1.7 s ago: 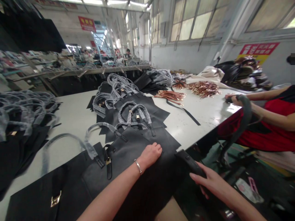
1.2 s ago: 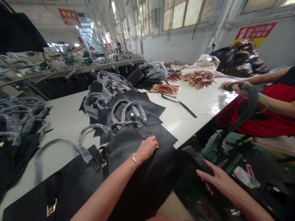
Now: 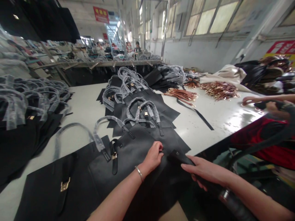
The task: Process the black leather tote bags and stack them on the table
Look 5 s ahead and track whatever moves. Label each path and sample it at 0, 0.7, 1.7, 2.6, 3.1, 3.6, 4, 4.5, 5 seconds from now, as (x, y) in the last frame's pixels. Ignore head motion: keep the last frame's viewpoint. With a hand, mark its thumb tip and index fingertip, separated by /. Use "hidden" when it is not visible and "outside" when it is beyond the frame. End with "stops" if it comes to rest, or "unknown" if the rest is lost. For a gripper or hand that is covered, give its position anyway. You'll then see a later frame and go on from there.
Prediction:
black handheld trimmer with hose: (185, 162) (179, 157) (177, 155) (178, 156) (186, 155) (196, 153) (167, 159) (162, 157) (151, 157)
black leather tote panel with wrapped handle: (150, 169) (148, 169) (148, 171) (145, 170) (141, 169) (144, 179) (141, 185) stops
left hand: (162, 154)/(164, 149) (160, 154)/(162, 148) (158, 153)/(161, 147) (125, 143)/(121, 139) (120, 128)/(124, 129) (112, 136)/(114, 141) (140, 171)/(143, 164) (144, 176)/(146, 166) (144, 177)/(146, 178)
right hand: (180, 163)/(182, 166) (179, 163)/(178, 158) (178, 158)/(178, 156) (178, 163)/(179, 155) unknown

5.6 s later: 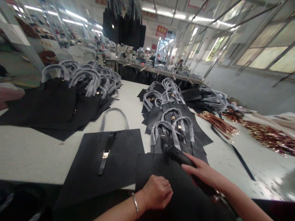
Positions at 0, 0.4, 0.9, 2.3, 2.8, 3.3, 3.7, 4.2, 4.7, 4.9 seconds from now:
black handheld trimmer with hose: (181, 158) (164, 170) (143, 154) hidden hidden (208, 171) (213, 172) (207, 162) (225, 157) (227, 171)
black leather tote panel with wrapped handle: (173, 192) (173, 192) (173, 192) hidden (113, 145) (106, 145) (126, 131) stops
left hand: (171, 194)/(168, 195) (170, 200)/(167, 201) (170, 196)/(169, 197) (149, 150)/(142, 143) (119, 150)/(120, 143) (134, 139)/(132, 131) (192, 177)/(190, 164) unknown
right hand: (182, 165)/(179, 153) (166, 178)/(159, 168) (143, 162)/(140, 154) unknown

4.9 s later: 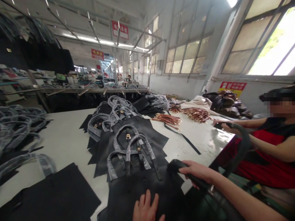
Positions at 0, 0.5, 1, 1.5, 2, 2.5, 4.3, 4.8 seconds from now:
black handheld trimmer with hose: (180, 167) (179, 166) (170, 166) (142, 179) (115, 182) (115, 185) hidden (187, 165)
black leather tote panel with gold buckle strap: hidden hidden hidden hidden hidden hidden (138, 172) (148, 165)
left hand: (162, 213)/(157, 194) (162, 215)/(157, 194) (157, 212)/(155, 195) (154, 211)/(156, 201) (156, 210)/(154, 203) (163, 216)/(155, 197) (150, 153)/(145, 151) (147, 141)/(147, 144)
right hand: (180, 168)/(179, 168) (178, 167)/(178, 168) (170, 169)/(168, 167) (145, 186)/(140, 177) (115, 189)/(113, 182) (118, 191)/(115, 185) unknown

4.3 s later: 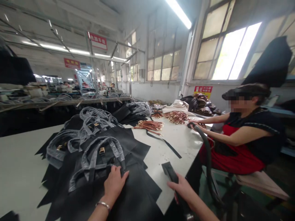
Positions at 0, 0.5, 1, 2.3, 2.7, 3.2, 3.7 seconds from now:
black handheld trimmer with hose: hidden (167, 176) (167, 178) (153, 189) outside (146, 207) outside
black leather tote panel with gold buckle strap: (111, 200) (121, 189) outside outside outside outside outside
left hand: (127, 171)/(122, 170) (119, 158)/(121, 161) (85, 188)/(93, 201) outside (111, 215)/(113, 218) (117, 214)/(115, 214) (111, 214)/(109, 216)

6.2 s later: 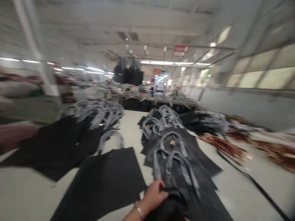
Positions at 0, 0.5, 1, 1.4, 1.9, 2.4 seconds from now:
black leather tote panel with gold buckle strap: (177, 210) outside outside outside outside outside
right hand: (167, 206)/(166, 194) outside outside outside outside outside

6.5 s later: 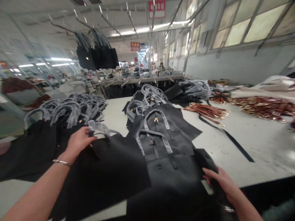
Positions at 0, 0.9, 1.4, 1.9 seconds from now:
black handheld trimmer with hose: (206, 164) (180, 162) (188, 154) (199, 166)
black leather tote panel with gold buckle strap: (108, 172) (92, 162) stops
left hand: (100, 132)/(94, 130) (171, 195)/(172, 180) (168, 186)/(172, 177) (175, 158)/(175, 162)
right hand: (204, 167)/(209, 174) (177, 165)/(180, 166) (182, 158)/(185, 152) (194, 170)/(199, 164)

